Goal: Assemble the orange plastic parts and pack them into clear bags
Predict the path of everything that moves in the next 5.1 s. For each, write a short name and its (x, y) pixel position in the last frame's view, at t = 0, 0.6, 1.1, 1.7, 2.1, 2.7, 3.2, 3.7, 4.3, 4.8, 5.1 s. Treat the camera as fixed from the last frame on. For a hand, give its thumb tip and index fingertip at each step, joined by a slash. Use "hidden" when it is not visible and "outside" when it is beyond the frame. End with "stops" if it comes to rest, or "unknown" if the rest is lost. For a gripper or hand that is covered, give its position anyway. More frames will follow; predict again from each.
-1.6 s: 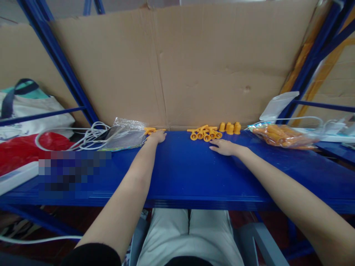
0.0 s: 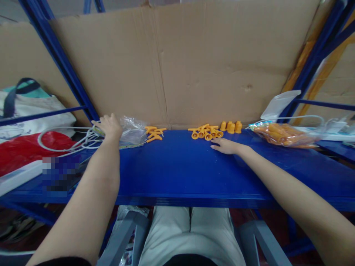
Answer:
clear plastic bag with colorful header: (125, 131) (134, 102) (160, 138) (168, 146) (163, 146) (163, 141) (169, 138) (170, 139) (168, 140) (159, 138) (163, 140)
orange plastic toy horn: (214, 132) (214, 132) (214, 132) (214, 132) (214, 132) (208, 134) (211, 133) (211, 132) (220, 123) (205, 132) (202, 131)
left hand: (116, 120)/(115, 117) (140, 88)/(140, 88) (159, 122)/(160, 121) (185, 149)/(174, 152) (188, 145)/(179, 147) (178, 139)/(178, 142) (183, 138)/(184, 142) (186, 139)/(185, 143) (184, 140)/(185, 144) (175, 135)/(174, 138) (180, 139)/(181, 142)
right hand: (210, 145)/(207, 142) (210, 145)/(207, 141) (210, 145)/(207, 141) (210, 145)/(207, 141) (210, 145)/(207, 141) (210, 139)/(207, 132) (211, 140)/(210, 136) (210, 138)/(212, 134) (221, 124)/(218, 117) (207, 135)/(204, 131) (205, 137)/(201, 134)

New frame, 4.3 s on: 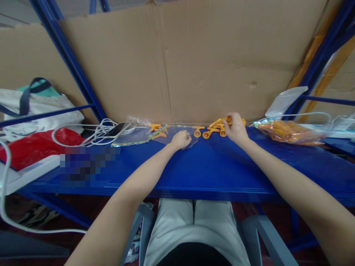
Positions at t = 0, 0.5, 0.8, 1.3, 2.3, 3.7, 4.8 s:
clear plastic bag with colorful header: (172, 137) (164, 135) (167, 137) (179, 135) (180, 136) (184, 135) (192, 142)
orange plastic toy horn: (224, 120) (209, 129) (206, 128) (210, 124) (202, 132) (182, 134) (183, 136)
left hand: (188, 137)/(188, 141) (179, 132)/(177, 135) (183, 136)/(185, 139) (198, 137)/(200, 138) (194, 132)/(195, 135) (166, 131)/(164, 127) (173, 135)/(174, 133)
right hand: (224, 121)/(222, 114) (210, 133)/(208, 129) (208, 134)/(204, 131) (213, 130)/(209, 126) (203, 138)/(203, 132) (187, 137)/(186, 131) (189, 139)/(186, 132)

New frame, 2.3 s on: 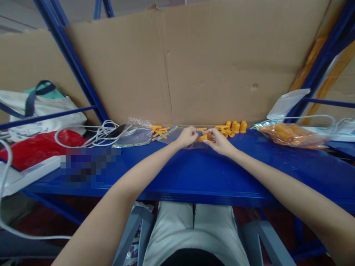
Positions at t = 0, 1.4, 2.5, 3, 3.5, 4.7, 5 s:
clear plastic bag with colorful header: (180, 138) (184, 137) (193, 144) stops
orange plastic toy horn: (203, 134) (183, 136) (184, 137) (182, 139) (182, 140) (178, 143) (179, 146)
left hand: (194, 134)/(196, 137) (167, 133)/(165, 128) (174, 137)/(174, 135) (170, 139)/(172, 138) (169, 141)/(172, 139) (170, 137)/(171, 137) (171, 131)/(172, 128)
right hand: (203, 140)/(204, 134) (187, 139)/(186, 133) (190, 141)/(187, 134) (187, 143)/(189, 140) (185, 144)/(187, 140) (185, 148)/(182, 143) (186, 149)/(182, 145)

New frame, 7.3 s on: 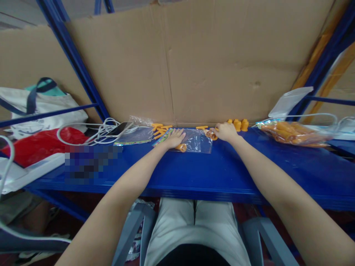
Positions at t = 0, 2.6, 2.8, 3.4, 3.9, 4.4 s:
orange plastic toy horn: (213, 134) (191, 138) stops
left hand: (184, 133)/(182, 129) (181, 126)/(187, 132) unknown
right hand: (213, 128)/(217, 129) (194, 141)/(194, 137) (196, 142)/(196, 136) (194, 140)/(196, 140) (189, 148)/(191, 148) (188, 147)/(193, 148)

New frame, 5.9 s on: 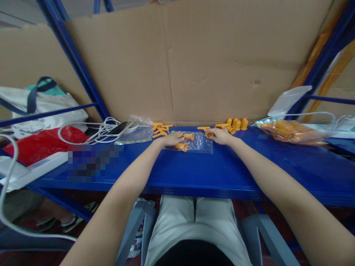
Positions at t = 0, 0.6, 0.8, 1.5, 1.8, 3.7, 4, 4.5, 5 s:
orange plastic toy horn: (207, 132) (226, 114) (225, 108) (198, 107) (205, 110) (196, 135) (197, 135) (196, 132) (193, 132)
left hand: (184, 138)/(184, 133) (184, 138)/(184, 133) (185, 135)/(186, 132) (205, 110)/(206, 117) (212, 111)/(213, 118) (177, 129)/(179, 131) (180, 126)/(180, 132) (183, 126)/(185, 129) (183, 126)/(184, 130)
right hand: (210, 136)/(205, 133) (224, 111)/(225, 110) (223, 104)/(223, 104) (204, 119)/(206, 118) (214, 120)/(211, 122) (198, 136)/(195, 137) (199, 136)/(195, 136) (200, 132)/(197, 129) (200, 135)/(202, 133)

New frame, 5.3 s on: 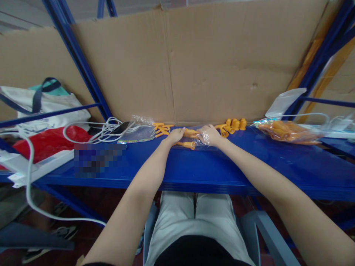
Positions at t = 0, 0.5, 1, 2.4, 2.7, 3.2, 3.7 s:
left hand: (184, 127)/(184, 131) (184, 126)/(185, 130) (186, 131)/(185, 134) (189, 132)/(190, 128) stops

